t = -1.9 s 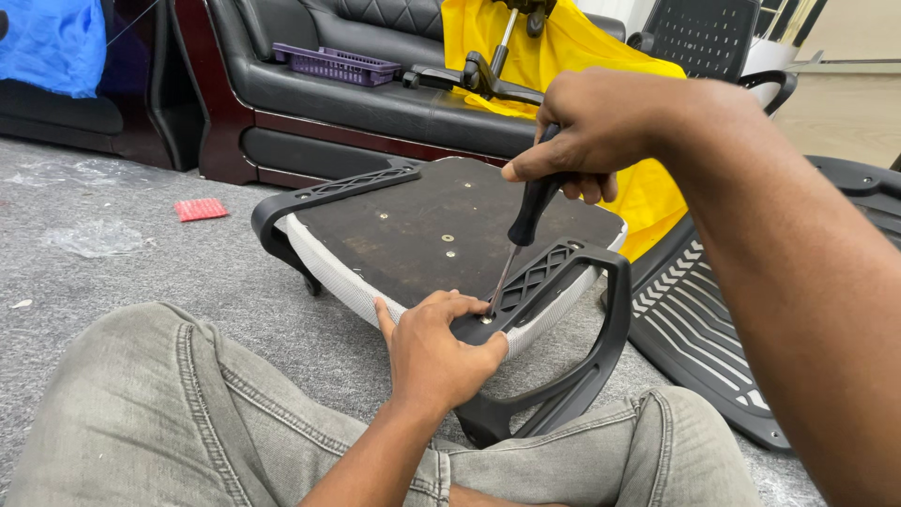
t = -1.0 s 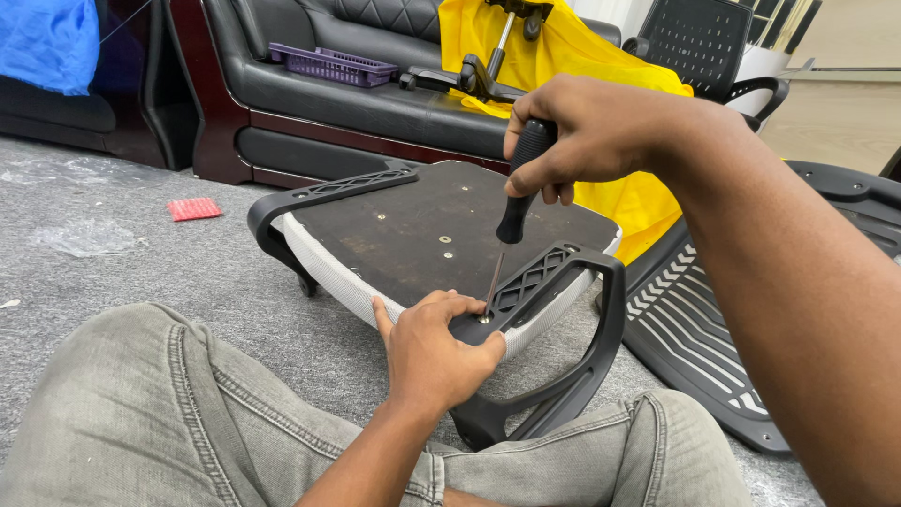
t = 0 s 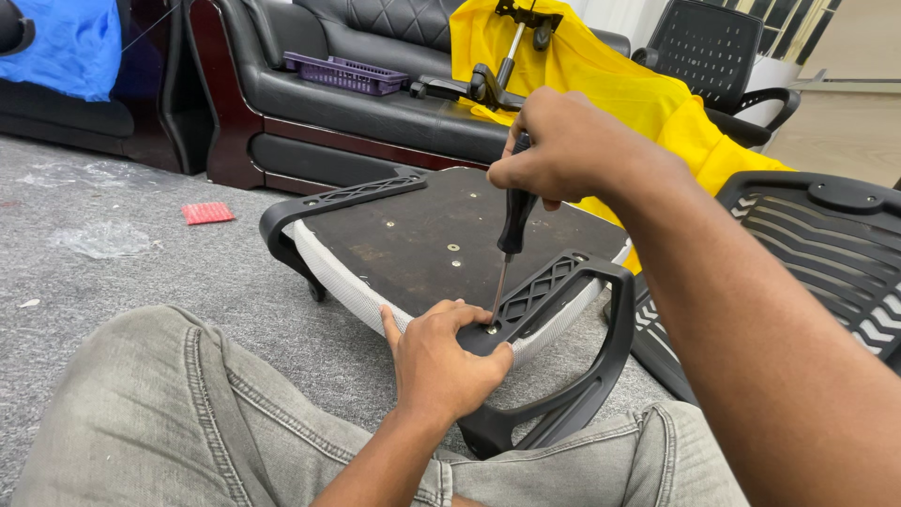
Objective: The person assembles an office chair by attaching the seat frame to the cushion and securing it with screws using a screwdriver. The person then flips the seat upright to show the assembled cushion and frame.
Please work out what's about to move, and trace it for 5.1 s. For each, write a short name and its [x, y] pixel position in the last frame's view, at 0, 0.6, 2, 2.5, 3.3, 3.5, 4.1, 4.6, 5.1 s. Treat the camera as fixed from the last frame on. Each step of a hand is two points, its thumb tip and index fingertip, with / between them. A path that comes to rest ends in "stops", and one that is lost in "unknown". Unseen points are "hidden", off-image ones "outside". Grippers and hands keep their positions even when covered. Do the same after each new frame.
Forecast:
black-handled screwdriver: [512, 235] [524, 238] [523, 237] [531, 216] [511, 270] [514, 270] [562, 267] [594, 276] [624, 270]
grey chair seat with black armrests: [453, 253] [456, 256] [457, 256] [459, 257] [457, 256] [460, 258] [452, 257] [453, 246] [476, 216]
left hand: [504, 351]/[491, 321] [506, 351]/[494, 325] [510, 351]/[494, 326] [455, 297]/[353, 289] [368, 241]/[365, 260] [371, 245]/[365, 264] [368, 256]/[344, 265] [385, 231]/[370, 242] [413, 174]/[400, 184]
right hand: [498, 178]/[522, 176] [519, 177]/[538, 175] [512, 176]/[551, 144] [550, 197]/[575, 211] [516, 285]/[534, 281] [509, 282]/[533, 279] [555, 268]/[569, 303] [557, 278]/[581, 314] [576, 276]/[590, 305]

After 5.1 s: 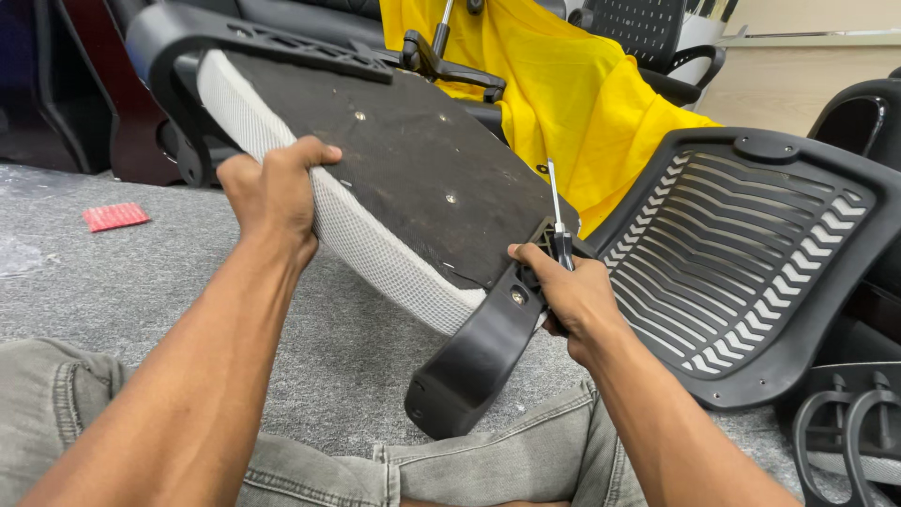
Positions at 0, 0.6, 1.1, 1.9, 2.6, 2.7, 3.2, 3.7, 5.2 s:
black-handled screwdriver: [562, 241] [517, 258] [545, 271] [701, 350] hidden hidden hidden hidden hidden
grey chair seat with black armrests: [401, 194] [414, 145] [462, 157] [514, 163] [516, 171] [514, 171] [523, 185] [550, 172] [557, 206]
left hand: [325, 150]/[312, 163] [366, 51]/[339, 62] [441, 58]/[413, 59] [495, 77]/[470, 54] [495, 84]/[471, 58] [496, 83]/[468, 56] [520, 98]/[477, 58] [568, 122]/[506, 67] [363, 292]/[359, 327]
right hand: [514, 251]/[530, 280] [480, 255]/[484, 291] [520, 283]/[529, 306] [697, 370]/[713, 374] [701, 483]/[721, 491] [697, 453]/[717, 461] [643, 111]/[670, 84] outside [627, 6]/outside

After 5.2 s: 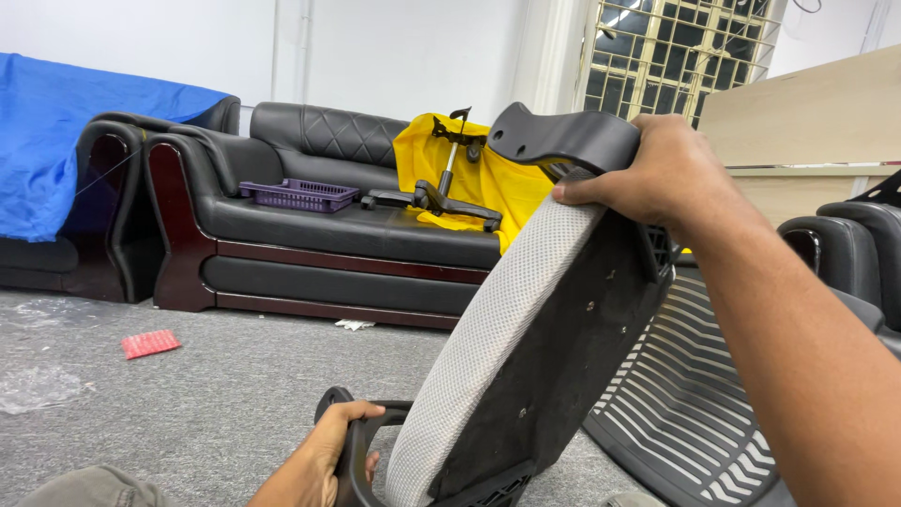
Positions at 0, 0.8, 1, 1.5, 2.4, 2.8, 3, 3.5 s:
grey chair seat with black armrests: [535, 338] [565, 359] [541, 365] [433, 405] [424, 398] [424, 379] [422, 375] [423, 382]
left hand: [367, 415]/[362, 450] [367, 446]/[366, 465] [354, 440]/[350, 451] [282, 365]/[257, 380] [325, 383]/[288, 386] [333, 382]/[301, 380] [333, 380]/[302, 378] [333, 391]/[294, 383]
right hand: [566, 199]/[618, 166] [597, 214]/[661, 181] [604, 217]/[658, 208] [572, 355]/[612, 363] [538, 432]/[581, 424] [526, 429]/[565, 419] [525, 424]/[559, 414] [520, 431]/[552, 422]

